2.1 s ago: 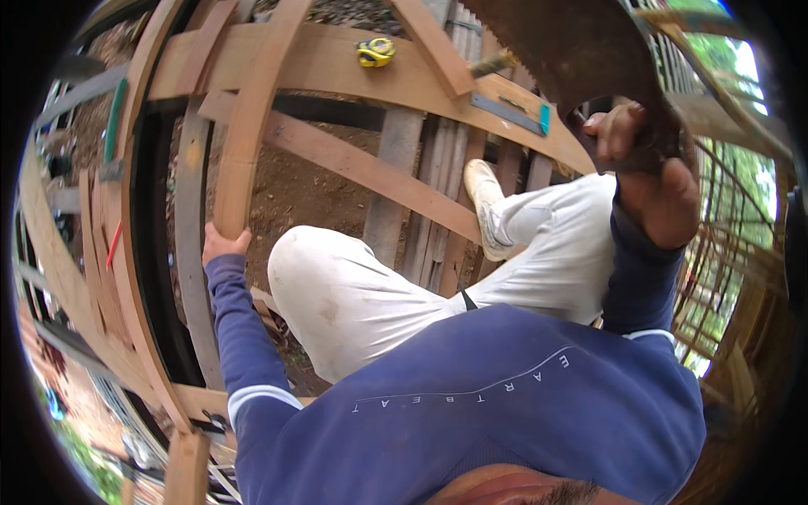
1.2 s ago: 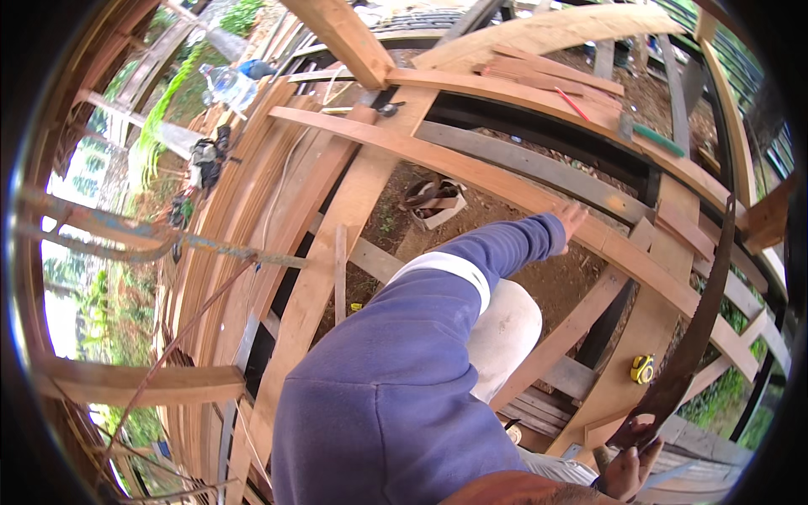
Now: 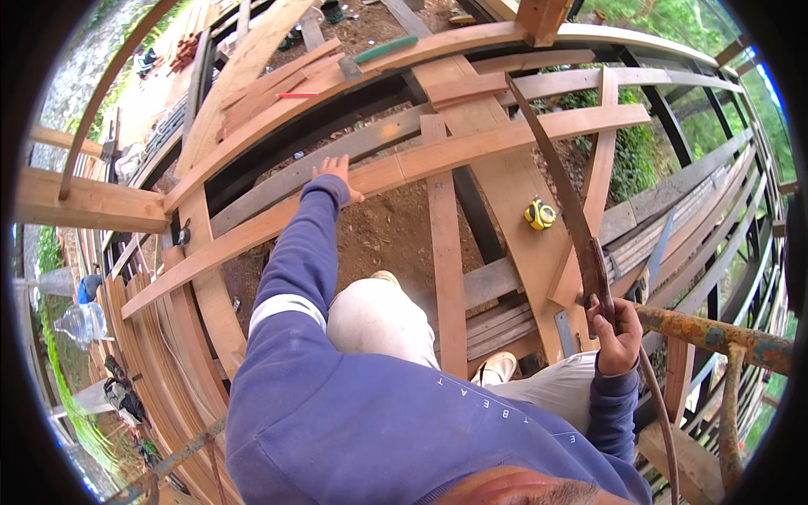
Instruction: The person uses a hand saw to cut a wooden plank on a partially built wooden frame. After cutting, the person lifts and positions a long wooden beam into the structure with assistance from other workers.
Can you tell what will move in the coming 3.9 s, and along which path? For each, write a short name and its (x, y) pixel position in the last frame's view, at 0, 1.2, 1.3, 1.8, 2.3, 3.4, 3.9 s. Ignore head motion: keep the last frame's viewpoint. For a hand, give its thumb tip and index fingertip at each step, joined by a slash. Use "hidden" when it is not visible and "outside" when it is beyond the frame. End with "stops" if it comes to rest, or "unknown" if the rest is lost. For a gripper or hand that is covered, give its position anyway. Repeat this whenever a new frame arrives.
hand saw with wooden handle: (568, 208) (462, 189) (465, 193) (456, 169) (434, 180) (436, 177) (440, 192)
long reddish wooden plank: (353, 184) (399, 167) (401, 167) (397, 156) (379, 160) stops
left hand: (362, 199)/(344, 154) (409, 187)/(393, 159) (409, 189)/(393, 161) (404, 178)/(389, 151) (384, 186)/(370, 158) (410, 174)/(393, 151) (410, 176)/(394, 153)
right hand: (598, 317)/(600, 304) (485, 255)/(495, 245) (492, 270)/(500, 257) (476, 231)/(484, 211) (456, 254)/(462, 219) (462, 233)/(465, 206) (470, 258)/(473, 229)

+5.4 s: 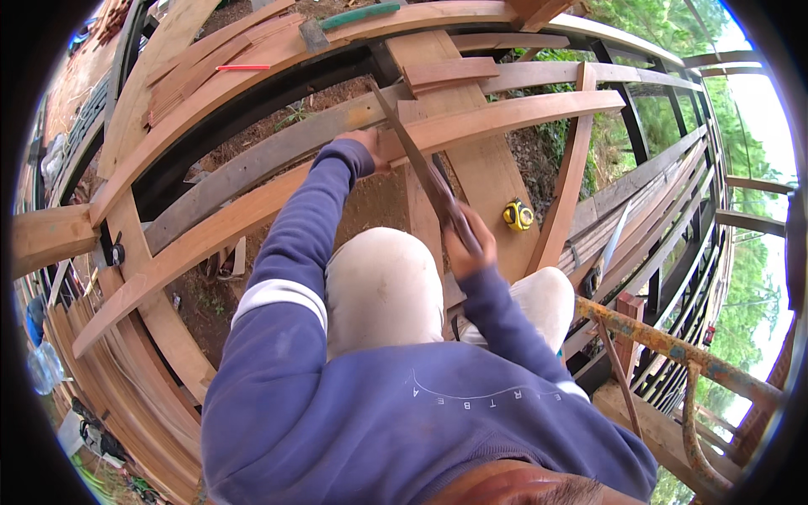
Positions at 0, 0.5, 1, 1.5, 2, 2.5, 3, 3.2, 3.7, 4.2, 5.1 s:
hand saw with wooden handle: (424, 170) (427, 182) (434, 192) (442, 210) (454, 233) (455, 233) (455, 235) (410, 136) (412, 144) (413, 155) (411, 143)
right hand: (458, 231)/(459, 207) (463, 242)/(466, 217) (467, 261)/(470, 234) (478, 280)/(481, 254) (490, 295)/(488, 266) (496, 310)/(497, 281) (490, 307)/(491, 279) (443, 207)/(446, 184) (447, 218)/(447, 192) (453, 234)/(454, 208) (447, 216)/(447, 191)

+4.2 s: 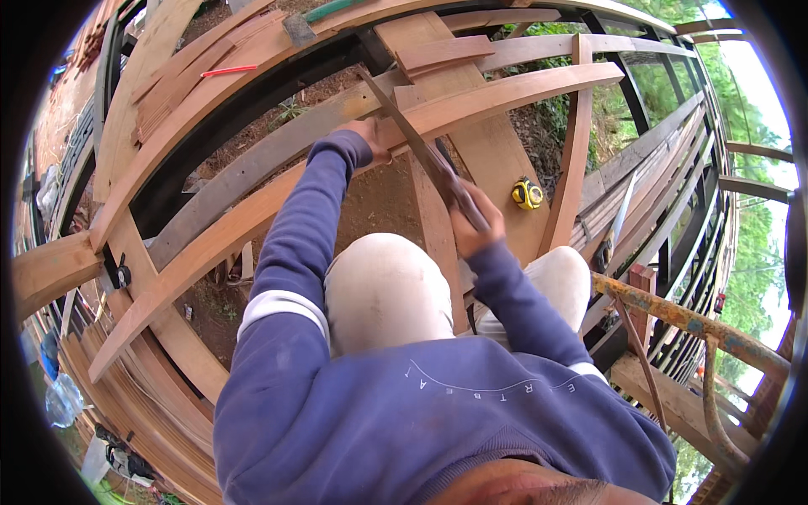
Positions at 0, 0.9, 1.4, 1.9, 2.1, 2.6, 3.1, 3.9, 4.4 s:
hand saw with wooden handle: (415, 141) (412, 130) (417, 143) (428, 170) (449, 200) (434, 177) (419, 149) (459, 221) (461, 218)
right hand: (464, 220)/(463, 193) (457, 201)/(454, 175) (461, 218)/(461, 191) (470, 235)/(469, 209) (482, 254)/(483, 228) (469, 234)/(469, 208) (457, 212)/(459, 186) (495, 283)/(493, 257) (497, 283)/(494, 254)

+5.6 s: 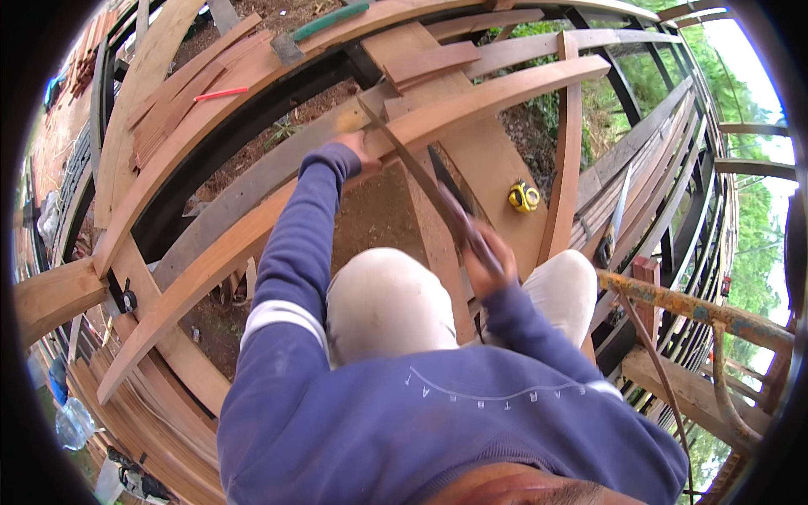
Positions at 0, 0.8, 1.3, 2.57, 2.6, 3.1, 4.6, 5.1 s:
hand saw with wooden handle: (428, 189) (404, 136) (407, 144) (429, 162) (420, 153) (416, 155) (427, 161) (422, 151)
long reddish wooden plank: (328, 164) (339, 165) (337, 168) (331, 184) (329, 183) (328, 183) (353, 163) (348, 151)
left hand: (378, 162)/(361, 142) (384, 168)/(365, 141) (380, 170)/(362, 142) (394, 178)/(375, 146) (395, 178)/(377, 146) (396, 175)/(379, 142) (395, 169)/(373, 139) (382, 168)/(363, 129)
right hand: (473, 254)/(471, 227) (445, 206)/(443, 181) (445, 223)/(447, 192) (473, 231)/(470, 206) (471, 225)/(470, 200) (472, 227)/(471, 195) (450, 212)/(454, 188) (446, 210)/(448, 185)

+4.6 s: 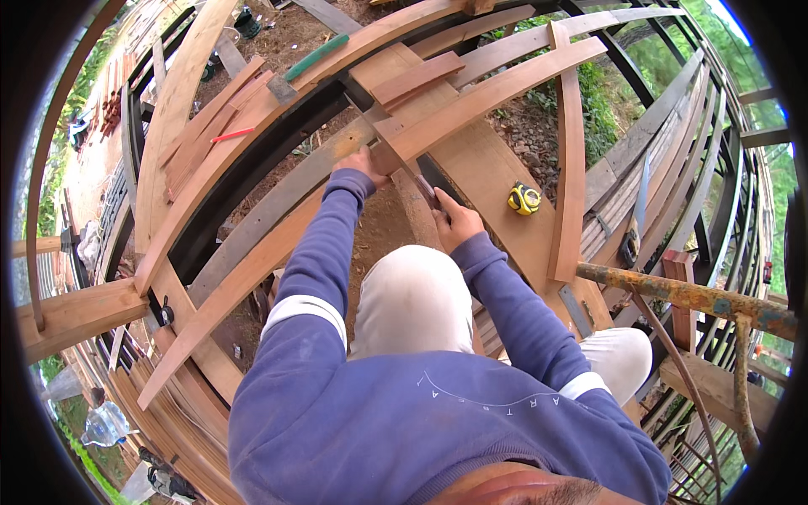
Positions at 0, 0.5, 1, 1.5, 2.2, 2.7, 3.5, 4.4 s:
hand saw with wooden handle: (407, 168) (401, 159) (394, 148) (408, 184) (422, 197) (435, 234) (421, 176) (425, 187)
long reddish wooden plank: (347, 181) (344, 170) (347, 172) (324, 172) (330, 176) (324, 185) (316, 196) (333, 177)
left hand: (386, 180)/(364, 156) (377, 182)/(357, 148) (382, 183)/(363, 146) (369, 186)/(350, 145) (379, 196)/(362, 157) (371, 196)/(356, 156) (415, 214)/(402, 185) (377, 197)/(361, 150)
right hand: (437, 215)/(438, 190) (434, 212)/(433, 188) (435, 209)/(438, 185) (446, 267)/(456, 223) (468, 277)/(470, 248) (487, 317)/(488, 289) (474, 244)/(472, 221) (467, 273)/(469, 243)

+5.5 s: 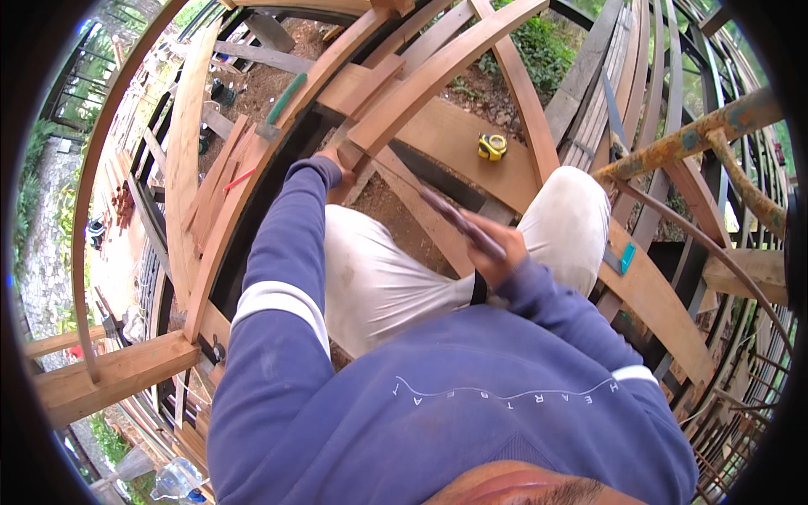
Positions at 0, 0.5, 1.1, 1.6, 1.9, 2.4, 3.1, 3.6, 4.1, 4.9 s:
hand saw with wooden handle: (410, 186) (398, 175) (373, 147) (389, 168) (364, 140) (370, 138) (418, 182) (383, 158) (443, 150) (415, 145)
long reddish wooden plank: (322, 183) (316, 184) (324, 178) (321, 183) (323, 175) (323, 178) (326, 188) (325, 184) (322, 203) (343, 194)
right hand: (459, 234)/(451, 205) (454, 228)/(445, 200) (424, 207)/(414, 178) (444, 227)/(435, 196) (418, 201)/(406, 172) (409, 197)/(401, 170) (454, 229)/(442, 200) (430, 221)/(420, 191) (487, 225)/(486, 198) (455, 195)/(452, 178)

